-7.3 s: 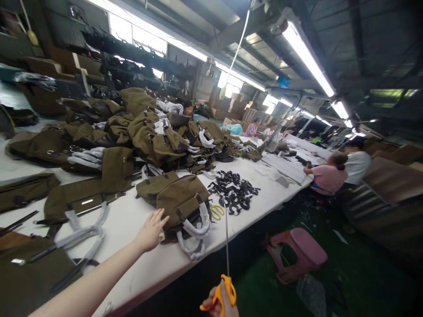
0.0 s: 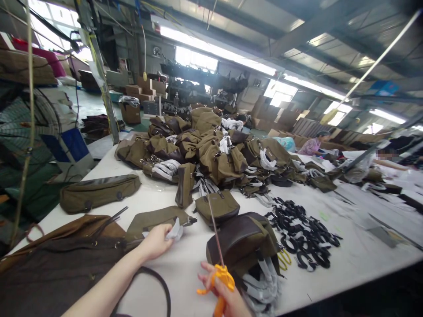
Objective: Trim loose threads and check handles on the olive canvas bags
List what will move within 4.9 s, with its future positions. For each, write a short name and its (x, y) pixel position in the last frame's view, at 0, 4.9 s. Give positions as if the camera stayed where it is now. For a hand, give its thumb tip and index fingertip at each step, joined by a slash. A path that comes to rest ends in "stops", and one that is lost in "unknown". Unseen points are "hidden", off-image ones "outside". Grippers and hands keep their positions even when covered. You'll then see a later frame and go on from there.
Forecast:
right hand: (216, 279)/(208, 284) (373, 244)/(369, 244)

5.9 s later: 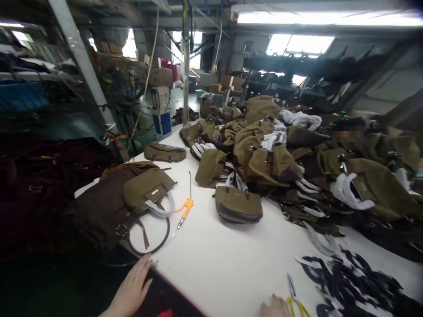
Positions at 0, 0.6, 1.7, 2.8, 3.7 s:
small olive handbag with wrapped handles: (148, 188) (147, 187) (161, 212) (179, 226) (166, 218)
left hand: (148, 276)/(152, 260) (152, 198)/(155, 197) (181, 204)/(175, 210) unknown
right hand: (264, 302)/(267, 295) (219, 251)/(219, 251) (200, 186)/(204, 186) (187, 230)/(185, 229) (171, 223)/(170, 221)

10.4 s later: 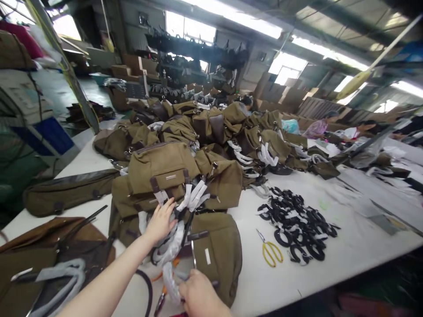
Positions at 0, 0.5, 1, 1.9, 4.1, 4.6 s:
yellow-handled scissors: (270, 250) (270, 250) (273, 249) (276, 241) hidden hidden
bunch of olive canvas bags: (175, 216) (178, 215) (189, 219) (187, 224) (174, 237) (174, 237)
olive canvas bag with metal nameplate: (162, 169) (162, 169) (162, 169) (162, 169) (162, 169) (148, 191)
left hand: (173, 219)/(176, 204) (178, 214)/(182, 211) (176, 219)/(176, 215) (184, 222)/(181, 230) unknown
right hand: (181, 299)/(182, 297) (212, 316)/(200, 302) (279, 260)/(275, 249) (270, 245)/(267, 234) (205, 229)/(202, 218) (154, 205)/(158, 205)

